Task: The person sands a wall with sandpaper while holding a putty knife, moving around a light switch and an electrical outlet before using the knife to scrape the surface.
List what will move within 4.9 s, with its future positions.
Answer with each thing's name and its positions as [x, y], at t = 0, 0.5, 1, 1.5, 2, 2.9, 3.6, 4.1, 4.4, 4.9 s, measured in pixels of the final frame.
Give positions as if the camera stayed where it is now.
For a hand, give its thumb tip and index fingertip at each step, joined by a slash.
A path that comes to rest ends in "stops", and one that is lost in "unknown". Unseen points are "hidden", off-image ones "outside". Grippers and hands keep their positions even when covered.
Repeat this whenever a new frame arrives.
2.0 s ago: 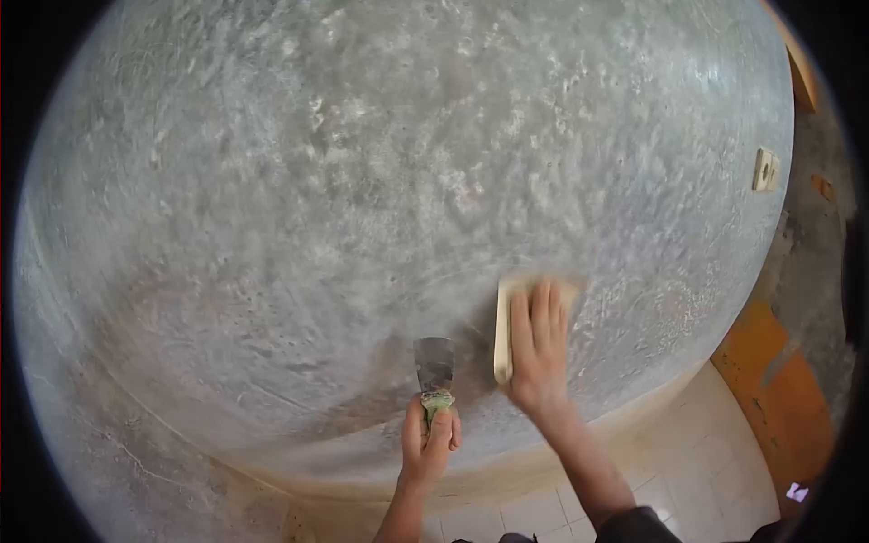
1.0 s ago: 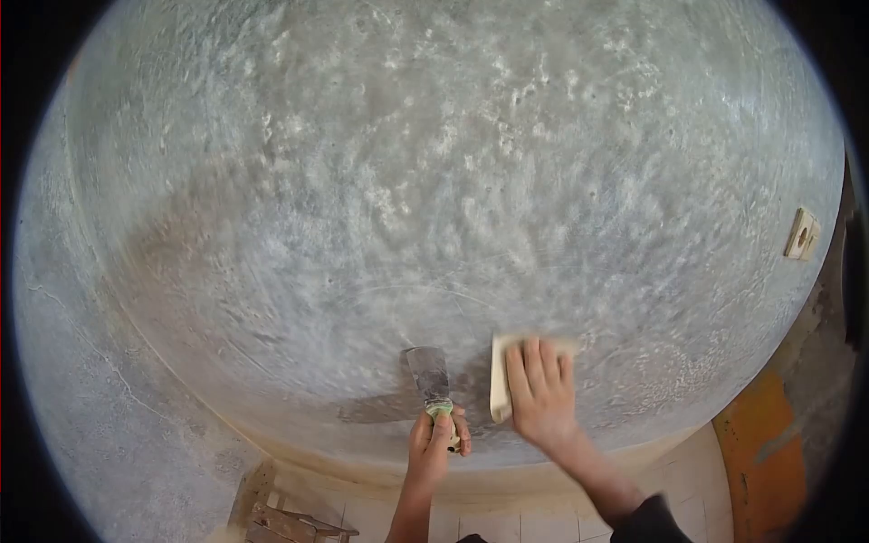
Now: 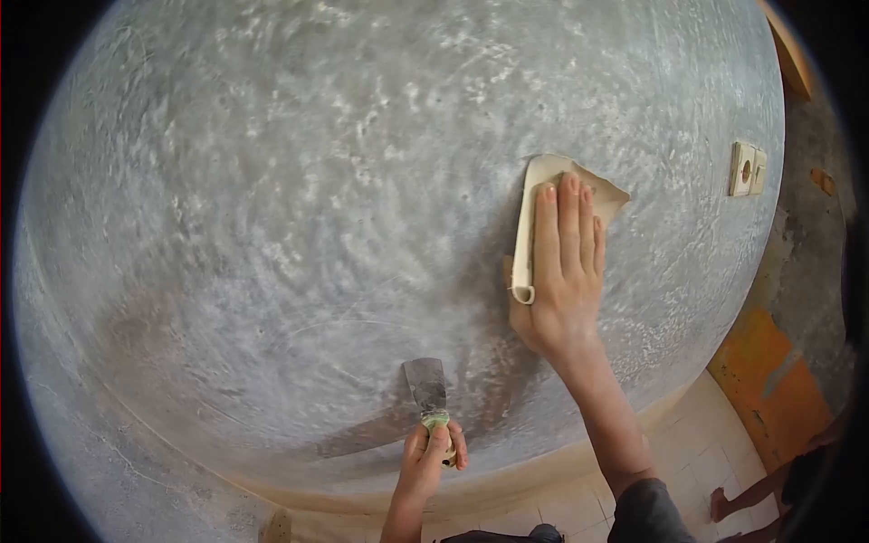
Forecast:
folded beige sandpaper: [559, 217] [573, 284] [613, 350] [633, 300] [670, 213] [687, 293] [740, 249] [726, 311] [744, 266] [736, 295]
putty knife with green handle: [433, 411] [501, 389] [546, 390] [562, 385] [571, 380] [641, 347] [693, 327] [709, 320] [714, 317] [716, 314]
left hand: [439, 426]/[456, 429] [509, 406]/[522, 408] [554, 400]/[564, 399] [571, 399]/[578, 398] [580, 392]/[583, 395] [649, 356]/[650, 361] [703, 332]/[697, 339] [717, 325]/[713, 332] [723, 321]/[718, 329] [725, 319]/[719, 327]
right hand: [522, 277]/[551, 213] [558, 313]/[558, 262] [596, 365]/[605, 327] [621, 326]/[627, 277] [647, 253]/[666, 198] [666, 313]/[688, 276] [725, 267]/[740, 235] [718, 315]/[726, 289] [734, 278]/[744, 250] [725, 303]/[735, 278]

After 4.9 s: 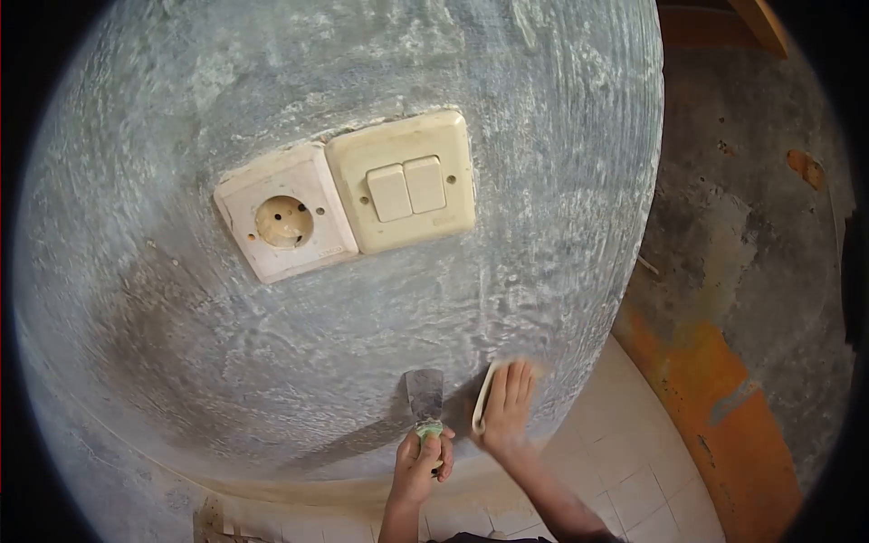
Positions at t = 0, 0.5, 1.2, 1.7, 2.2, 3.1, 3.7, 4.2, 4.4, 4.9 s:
folded beige sandpaper: [504, 391] [513, 379] [548, 286] [457, 398] [359, 404] [223, 392] [155, 345] [135, 361] [132, 358] [108, 354]
putty knife with green handle: [429, 419] [431, 417] [441, 413] [379, 427] [293, 438] [220, 438] [210, 436] [182, 433] [170, 430] [155, 428]
left hand: [431, 435]/[446, 435] [433, 432]/[450, 432] [441, 427]/[462, 429] [365, 445]/[405, 445] [276, 451]/[315, 462] [208, 445]/[235, 456] [199, 445]/[226, 455] [173, 442]/[197, 451] [161, 436]/[182, 448] [146, 433]/[165, 445]
right hand: [475, 400]/[507, 362] [483, 387]/[511, 343] [508, 318]/[546, 263] [436, 414]/[453, 371] [344, 420]/[353, 382] [224, 406]/[211, 372] [160, 373]/[148, 330] [146, 385]/[125, 350] [142, 379]/[124, 346] [117, 380]/[106, 348]

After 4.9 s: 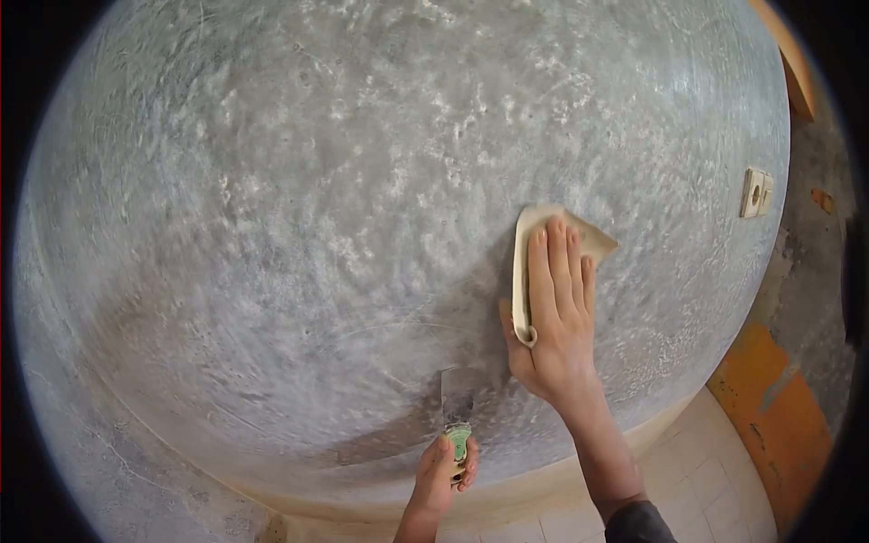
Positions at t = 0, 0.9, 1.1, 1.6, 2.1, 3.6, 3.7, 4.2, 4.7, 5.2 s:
folded beige sandpaper: [554, 262] [457, 221] [461, 337] [476, 420] [486, 437] [515, 414] [512, 432] [578, 406] [633, 381] [677, 358]
putty knife with green handle: [458, 424] [432, 435] [424, 438] [418, 446] [415, 455] [449, 458] [453, 457] [494, 444] [579, 421] [628, 406]
left hand: [438, 438]/[474, 447] [415, 449]/[449, 463] [408, 453]/[443, 463] [403, 462]/[435, 467] [400, 469]/[431, 476] [436, 468]/[462, 479] [438, 467]/[462, 479] [482, 453]/[502, 465] [573, 426]/[584, 438] [626, 410]/[632, 423]
right hand: [515, 321]/[541, 253] [441, 293]/[438, 205] [451, 371]/[443, 309] [451, 433]/[471, 399] [463, 447]/[476, 415] [485, 423]/[519, 393] [484, 441]/[517, 415] [558, 404]/[596, 380] [607, 389]/[641, 363] [660, 365]/[684, 339]

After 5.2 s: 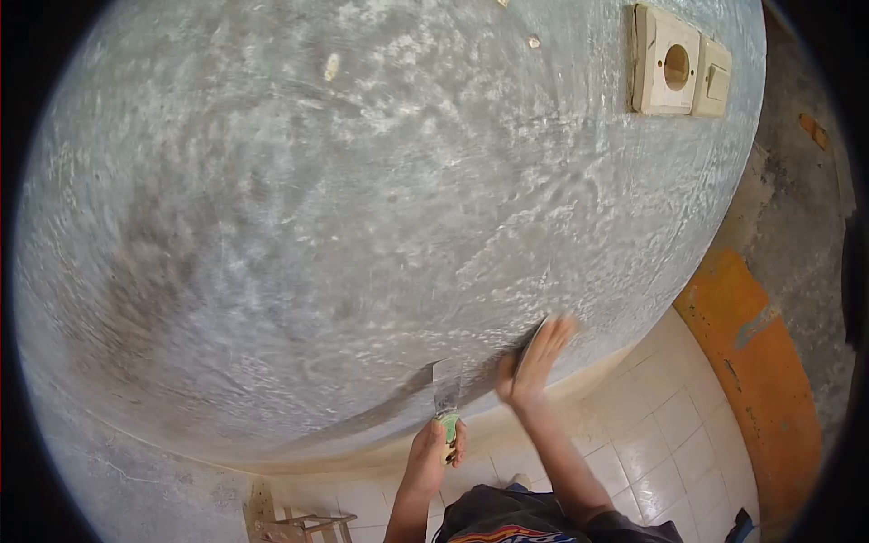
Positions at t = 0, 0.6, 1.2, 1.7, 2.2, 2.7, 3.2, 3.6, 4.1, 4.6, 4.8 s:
folded beige sandpaper: [542, 346] [582, 315] [534, 376] [591, 343] [649, 304] [663, 292] [665, 290] [664, 295] [684, 266] [675, 279] [676, 279]
putty knife with green handle: [447, 411] [466, 398] [484, 396] [536, 376] [612, 343] [616, 345] [617, 343] [650, 316] [666, 312] [676, 306] [671, 311]
left hand: [432, 422]/[460, 431] [452, 407]/[476, 420] [469, 403]/[487, 423] [526, 384]/[537, 403] [607, 353]/[617, 372] [614, 355]/[625, 368] [616, 353]/[625, 367] [654, 324]/[654, 346] [675, 321]/[677, 335] [683, 314]/[688, 324] [679, 321]/[683, 329]
right hand: [515, 352]/[551, 320] [552, 323]/[592, 288] [509, 384]/[543, 359] [565, 350]/[602, 321] [629, 318]/[652, 283] [647, 314]/[662, 271] [646, 305]/[664, 266] [645, 309]/[665, 276] [663, 282]/[684, 246] [655, 295]/[672, 259] [658, 296]/[673, 261]

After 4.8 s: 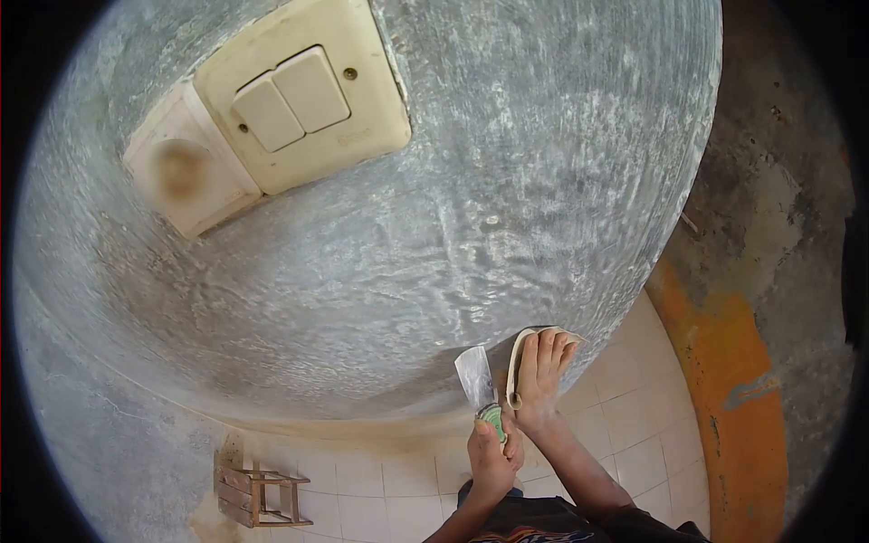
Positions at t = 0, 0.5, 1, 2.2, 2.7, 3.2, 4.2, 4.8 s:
folded beige sandpaper: [538, 361] [538, 362] [508, 356] [536, 321] [596, 284] [653, 237] [561, 173] [419, 327]
putty knife with green handle: [486, 406] [489, 406] [452, 411] [421, 408] [449, 399] [500, 395] [420, 399] [343, 402]
left hand: [476, 425]/[510, 430] [477, 426]/[510, 430] [441, 426]/[468, 436] [404, 421]/[442, 425] [449, 414]/[471, 415] [506, 410]/[524, 408] [418, 414]/[444, 408] [336, 414]/[363, 413]
right hand: [504, 374]/[534, 337] [502, 379]/[529, 336] [474, 373]/[503, 330] [496, 337]/[534, 290] [540, 318]/[585, 268] [596, 273]/[653, 202] [504, 263]/[541, 147] [390, 347]/[413, 298]

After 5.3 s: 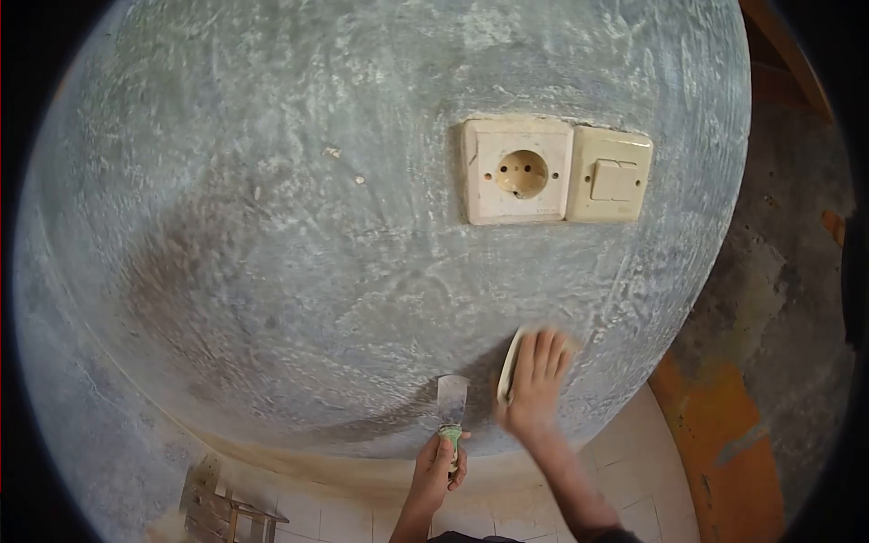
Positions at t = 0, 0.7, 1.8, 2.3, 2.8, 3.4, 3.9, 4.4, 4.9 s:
folded beige sandpaper: [531, 361] [578, 325] [463, 385] [396, 413] [379, 421] [372, 407] [298, 384] [272, 394] [259, 396]
putty knife with green handle: [451, 425] [496, 340] [378, 405] [326, 427] [301, 426] [307, 423] [284, 411] [241, 394] [222, 410]
left hand: [444, 437]/[466, 438] [495, 362]/[523, 370] [370, 421]/[398, 427] [312, 438]/[336, 442] [302, 447]/[301, 434] [296, 431]/[322, 436] [273, 418]/[292, 424] [225, 401]/[246, 409] [211, 415]/[230, 422]
right hand: [503, 378]/[532, 335] [550, 350]/[581, 301] [439, 401]/[461, 364] [380, 414]/[399, 390] [363, 424]/[381, 402] [354, 419]/[365, 389] [291, 407]/[284, 370] [264, 400]/[268, 374] [253, 396]/[256, 377]

